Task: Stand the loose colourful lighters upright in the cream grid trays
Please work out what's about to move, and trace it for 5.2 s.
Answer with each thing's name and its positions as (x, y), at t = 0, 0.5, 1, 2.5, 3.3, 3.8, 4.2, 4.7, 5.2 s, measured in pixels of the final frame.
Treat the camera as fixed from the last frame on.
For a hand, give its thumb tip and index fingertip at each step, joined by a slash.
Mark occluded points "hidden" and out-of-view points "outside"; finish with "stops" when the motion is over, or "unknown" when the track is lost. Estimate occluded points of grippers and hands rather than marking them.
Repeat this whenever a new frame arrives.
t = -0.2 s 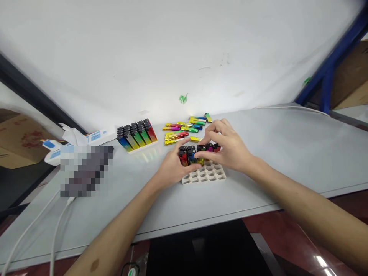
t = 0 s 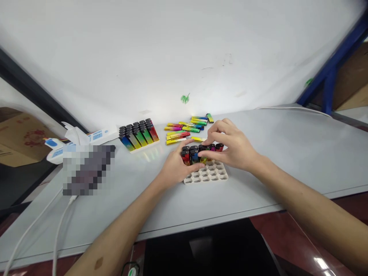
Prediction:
silver and gold lighter: (198, 140) (198, 140) (205, 138) (230, 128) (226, 131) (219, 147) (213, 155) stops
left hand: (206, 165)/(195, 140) (204, 165)/(198, 145) (202, 166)/(197, 147) (192, 146)/(190, 141) (192, 147)/(190, 142) (199, 157)/(193, 145) (199, 157)/(193, 149) (200, 164)/(193, 153) (200, 166)/(186, 162)
right hand: (200, 152)/(206, 148) (211, 133)/(212, 141) (206, 140)/(211, 138) (228, 113)/(231, 132) (222, 114)/(223, 127) (216, 139)/(219, 137) (209, 152)/(209, 146) (217, 126)/(213, 132) (212, 129)/(211, 122)

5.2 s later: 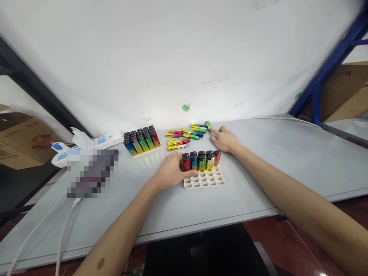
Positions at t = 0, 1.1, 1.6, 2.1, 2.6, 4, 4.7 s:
green and gold lighter: (209, 126) (214, 134) (216, 131) (217, 133) (219, 133) (220, 149) (214, 159)
silver and gold lighter: (177, 146) (177, 146) (177, 146) (177, 146) (177, 146) (177, 146) (176, 154)
left hand: (200, 171)/(186, 167) (194, 165)/(185, 157) (194, 165)/(185, 155) (194, 165)/(185, 157) (193, 166)/(185, 155) (172, 153)/(176, 147) (175, 155)/(178, 155)
right hand: (211, 136)/(211, 129) (214, 124)/(210, 138) (215, 120)/(214, 134) (216, 125)/(219, 138) (217, 123)/(221, 137) (219, 140)/(222, 140) (218, 139)/(221, 143)

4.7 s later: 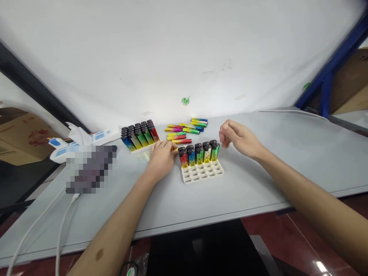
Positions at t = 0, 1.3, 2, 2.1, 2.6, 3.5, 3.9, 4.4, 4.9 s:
silver and gold lighter: (175, 150) (225, 129) (227, 131) (227, 131) (227, 131) (225, 117) (192, 161) (187, 162) (184, 163)
red and gold lighter: (182, 142) (185, 142) (180, 147) stops
left hand: (174, 150)/(177, 151) (174, 151)/(181, 144) (177, 152)/(179, 148) (177, 152)/(179, 148) (176, 152)/(179, 147) (174, 150)/(180, 147) (175, 151)/(181, 147) (177, 151)/(181, 149) (178, 148)/(181, 145)
right hand: (218, 132)/(222, 138) (222, 116)/(222, 124) (225, 120)/(228, 135) (225, 119)/(227, 135) (225, 121)/(226, 135) (234, 111)/(234, 115) (197, 158)/(196, 155) (190, 161)/(191, 156) (209, 134)/(206, 133)

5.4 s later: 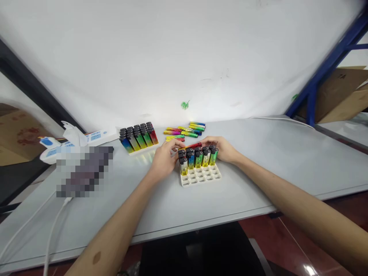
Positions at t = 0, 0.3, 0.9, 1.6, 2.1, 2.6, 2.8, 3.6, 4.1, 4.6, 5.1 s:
red and gold lighter: (192, 146) (204, 139) (221, 140) (224, 137) (222, 138) (220, 140) (219, 137) (193, 166) stops
red and gold lighter: (178, 140) (178, 140) (178, 140) (175, 150) (173, 153) (172, 152) (172, 151) (173, 151) (175, 145) (177, 145) (179, 146)
left hand: (179, 153)/(184, 149) (176, 153)/(183, 143) (173, 157)/(176, 141) (175, 159)/(177, 151) (176, 157)/(173, 153) (176, 156)/(174, 148) (176, 156)/(174, 147) (178, 156)/(176, 149) (180, 146)/(178, 144) (177, 137)/(178, 143) (182, 139)/(183, 146)
right hand: (202, 152)/(199, 147) (208, 134)/(207, 137) (220, 123)/(213, 137) (220, 128)/(224, 139) (219, 130)/(224, 142) (218, 125)/(214, 140) (215, 128)/(214, 137) (193, 166)/(194, 158) (193, 168)/(194, 160) (210, 141)/(204, 141) (205, 153)/(197, 145)

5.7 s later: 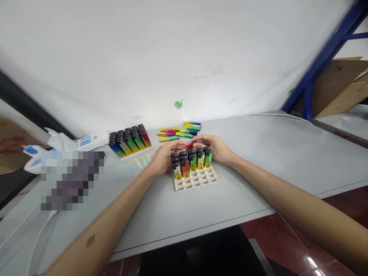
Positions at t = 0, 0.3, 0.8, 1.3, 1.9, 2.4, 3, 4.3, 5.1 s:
red and gold lighter: (189, 146) (193, 143) (198, 142) (218, 138) (221, 138) (220, 138) (216, 135) (194, 166) (193, 166)
green and gold lighter: (169, 139) (169, 139) (172, 139) (171, 151) (173, 150) (172, 148) (171, 146) (173, 146) (181, 142)
left hand: (186, 152)/(188, 147) (180, 145)/(181, 144) (171, 149)/(174, 142) (170, 155)/(173, 152) (169, 155)/(175, 151) (172, 152)/(172, 149) (173, 149)/(171, 147) (176, 147)/(178, 142) (178, 148)/(185, 142)
right hand: (193, 145)/(191, 144) (197, 138)/(196, 139) (203, 136)/(203, 138) (211, 131)/(212, 131) (217, 128)/(222, 142) (216, 128)/(222, 144) (216, 121)/(211, 135) (190, 168)/(201, 164) (200, 141)/(195, 138)

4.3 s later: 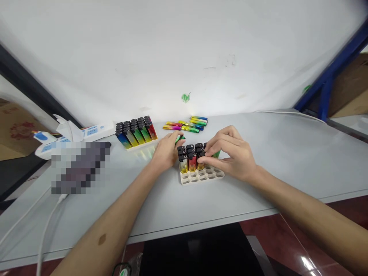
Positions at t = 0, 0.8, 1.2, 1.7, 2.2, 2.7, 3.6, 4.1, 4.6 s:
green and gold lighter: (179, 139) (187, 136) (194, 139) (223, 132) (229, 131) (228, 132) (223, 147) (208, 158) (208, 158)
magenta and gold lighter: (173, 128) (173, 128) (173, 128) (174, 127) (179, 136) (179, 141) (177, 138) (179, 137) (191, 139)
left hand: (182, 140)/(184, 136) (185, 142)/(191, 136) (189, 145)/(195, 140) (181, 139)/(178, 128) (178, 137)/(179, 136) (180, 141)/(181, 139) (173, 143)/(177, 136) (176, 142)/(180, 137) (184, 148)/(194, 137)
right hand: (197, 161)/(209, 158) (207, 135)/(202, 133) (200, 143)/(200, 138) (221, 116)/(216, 127) (225, 124)/(226, 135) (225, 125)/(224, 133) (223, 134)/(225, 131) (205, 160)/(210, 151) (207, 142)/(203, 137)

